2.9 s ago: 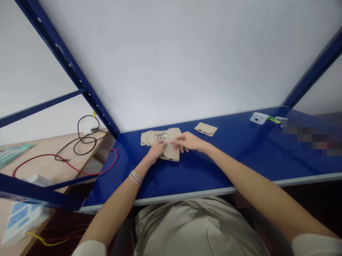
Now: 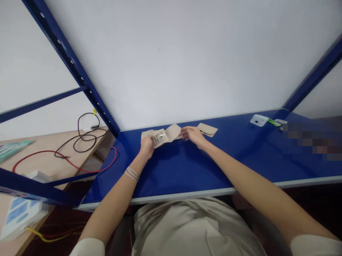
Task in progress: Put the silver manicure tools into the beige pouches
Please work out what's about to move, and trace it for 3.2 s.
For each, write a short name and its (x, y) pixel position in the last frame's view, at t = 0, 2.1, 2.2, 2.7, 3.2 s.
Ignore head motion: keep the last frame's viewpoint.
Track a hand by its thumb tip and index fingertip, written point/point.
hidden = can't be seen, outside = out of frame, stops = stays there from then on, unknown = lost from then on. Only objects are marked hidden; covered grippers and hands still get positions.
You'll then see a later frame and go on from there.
beige manicure pouch with silver tools: hidden (171, 161) (171, 161) (179, 163) (179, 161)
left hand: (155, 136)/(156, 132) (153, 131)/(151, 126) (157, 133)/(157, 130) (169, 155)/(170, 153) (169, 151)/(170, 149)
right hand: (185, 133)/(179, 132) (183, 162)/(180, 165) (184, 163)/(180, 165) (178, 153)/(176, 153) (177, 149)/(176, 151)

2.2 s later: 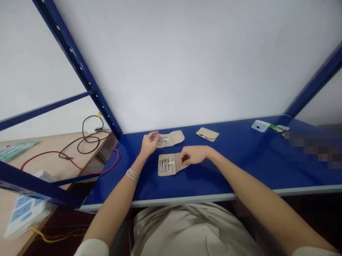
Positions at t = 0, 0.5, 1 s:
beige manicure pouch with silver tools: (173, 164) (181, 166) (180, 164)
left hand: (160, 136)/(160, 133) (171, 158)/(172, 156) (171, 154)/(172, 152)
right hand: (186, 166)/(182, 168) (180, 157)/(178, 156) (179, 152)/(177, 154)

